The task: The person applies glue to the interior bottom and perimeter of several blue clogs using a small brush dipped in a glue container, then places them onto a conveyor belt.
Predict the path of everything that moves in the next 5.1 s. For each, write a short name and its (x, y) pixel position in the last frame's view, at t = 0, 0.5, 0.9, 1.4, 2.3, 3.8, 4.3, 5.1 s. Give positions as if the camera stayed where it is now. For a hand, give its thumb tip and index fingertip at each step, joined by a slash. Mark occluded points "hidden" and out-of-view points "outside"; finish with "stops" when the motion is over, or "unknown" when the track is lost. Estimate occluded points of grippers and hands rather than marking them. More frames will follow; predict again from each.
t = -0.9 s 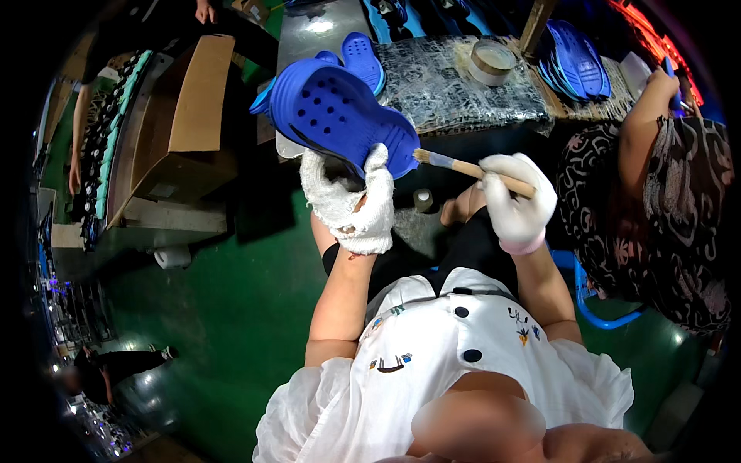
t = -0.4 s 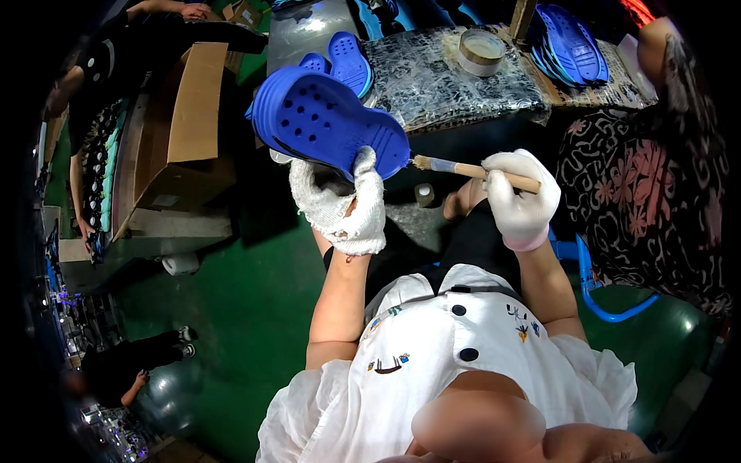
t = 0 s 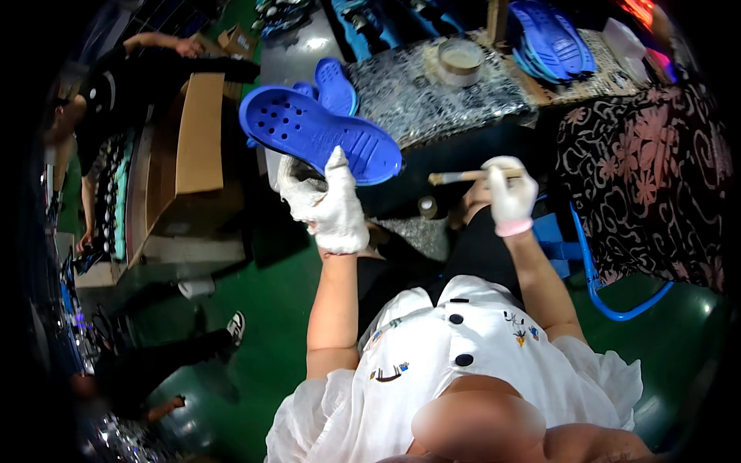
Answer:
wooden-handled glue brush: (472, 176) (452, 203) (451, 203) (454, 200) (473, 171) (454, 185) (450, 192) (447, 198)
stack of blue clog soles: (321, 133) (541, 74) (545, 44) (545, 44) (545, 44) (545, 44) (545, 44) hidden
stack of blue clog soles: (335, 88) (335, 88) (335, 88) (335, 88) (301, 184) (322, 182) (506, 96) (543, 39)
left hand: (337, 150)/(302, 145) (536, 72)/(521, 66) (507, 69)/(500, 49) (357, 143)/(352, 135) (352, 171)/(337, 172) (375, 178)/(348, 174) (521, 120)/(498, 87) (292, 107)/(261, 101)
right hand: (491, 168)/(485, 168) (456, 190)/(458, 192) (460, 188)/(459, 191) (463, 184)/(462, 188) (504, 168)/(494, 159) (468, 185)/(466, 180) (456, 191)/(456, 192) (454, 186)/(453, 189)

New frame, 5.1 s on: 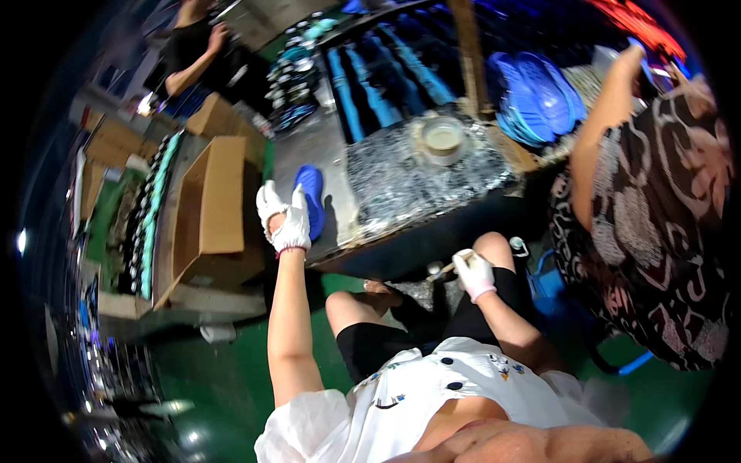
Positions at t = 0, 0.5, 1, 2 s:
wooden-handled glue brush: (449, 267) (458, 268) (427, 262) (415, 293)
stack of blue clog soles: (309, 200) (281, 226) (278, 257) (304, 260)
left hand: (301, 188)/(274, 181) (272, 235)/(283, 243) (308, 262)/(283, 263) (340, 269)/(303, 265)
right hand: (455, 256)/(456, 257) (464, 255)/(466, 256) (446, 263)/(440, 256) (431, 294)/(424, 294)

